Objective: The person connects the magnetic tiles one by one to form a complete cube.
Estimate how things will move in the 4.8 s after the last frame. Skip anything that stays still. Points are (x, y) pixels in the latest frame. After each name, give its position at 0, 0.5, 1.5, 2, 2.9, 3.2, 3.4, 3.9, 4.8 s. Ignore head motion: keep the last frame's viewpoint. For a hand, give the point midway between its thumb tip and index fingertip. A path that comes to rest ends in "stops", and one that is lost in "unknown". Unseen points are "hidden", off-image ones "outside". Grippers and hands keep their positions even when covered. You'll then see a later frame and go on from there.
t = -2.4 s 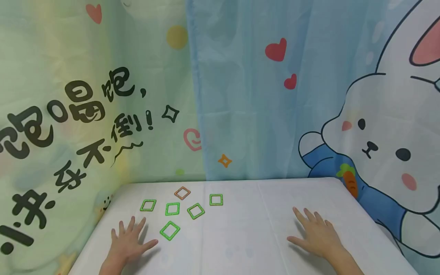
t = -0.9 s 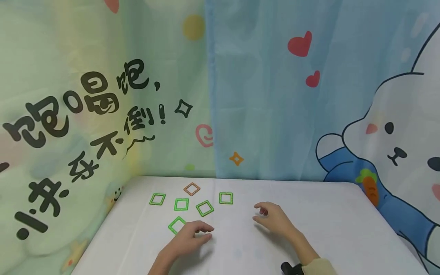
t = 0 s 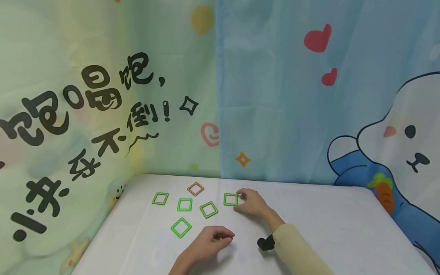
green square magnetic tile: (231, 199) (231, 200) (245, 219) (250, 232) (250, 245) stops
left hand: (247, 231) (248, 233) (230, 218) (222, 210) (219, 210) (220, 210) (220, 209) (220, 208) (223, 204)
right hand: (249, 196) (248, 197) (262, 213) (266, 226) (266, 237) (266, 239) stops

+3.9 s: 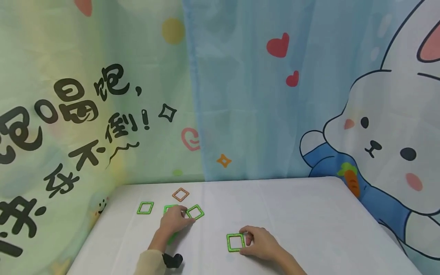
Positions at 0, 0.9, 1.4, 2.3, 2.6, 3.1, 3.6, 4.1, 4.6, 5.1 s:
green and red square magnetic tile: (195, 212) (198, 211) (207, 214) (225, 219) (232, 220) (234, 222) (233, 226) stops
left hand: (207, 209) (209, 205) (217, 206) (233, 210) (240, 210) (242, 211) (242, 214) stops

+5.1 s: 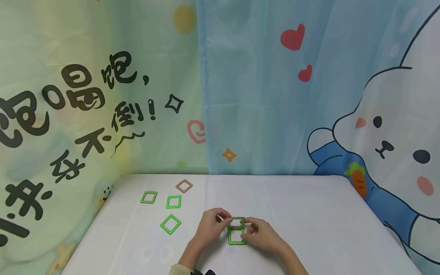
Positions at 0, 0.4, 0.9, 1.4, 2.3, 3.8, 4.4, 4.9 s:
green square magnetic tile: (237, 236) (237, 236) (237, 236) (233, 238) (227, 237) stops
left hand: (245, 212) (245, 213) (244, 224) (240, 223) (237, 229) (230, 222) (191, 214) (187, 218)
right hand: (253, 222) (253, 222) (253, 221) (252, 229) (248, 236) (248, 227) stops

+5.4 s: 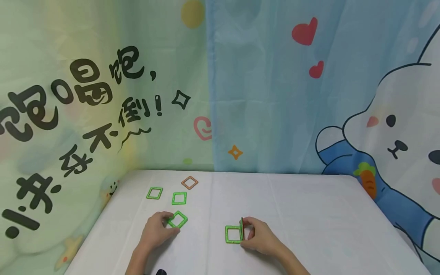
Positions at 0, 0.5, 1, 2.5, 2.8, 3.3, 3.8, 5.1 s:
green and red square magnetic tile: (242, 230) (242, 230) (242, 230) (242, 230) (242, 230) (242, 231) (243, 231) (233, 240)
bright green square magnetic tile: (177, 221) (178, 213) (196, 217) (229, 221) (231, 222) (234, 223) (234, 223) (231, 227)
left hand: (194, 217) (194, 208) (207, 208) (237, 211) (240, 212) (241, 213) (242, 212) (237, 225)

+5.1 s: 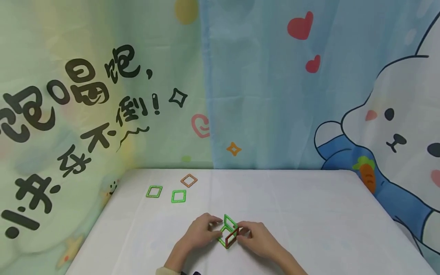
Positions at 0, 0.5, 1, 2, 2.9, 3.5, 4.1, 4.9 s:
green square magnetic tile: (227, 237) (230, 231) stops
left hand: (237, 222) (236, 221) (237, 227) (237, 227) (236, 226) (206, 205) (193, 197) (194, 199)
right hand: (247, 227) (248, 228) (248, 226) (248, 218) (249, 217) (249, 225) (249, 217) (247, 218)

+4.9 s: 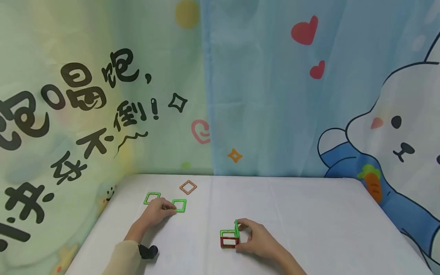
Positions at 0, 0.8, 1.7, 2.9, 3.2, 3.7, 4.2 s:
bright green square magnetic tile: (179, 205) (196, 212) (222, 220) (227, 225) stops
left hand: (194, 206) (209, 205) (234, 210) (240, 215) (239, 214) (235, 220) (236, 223)

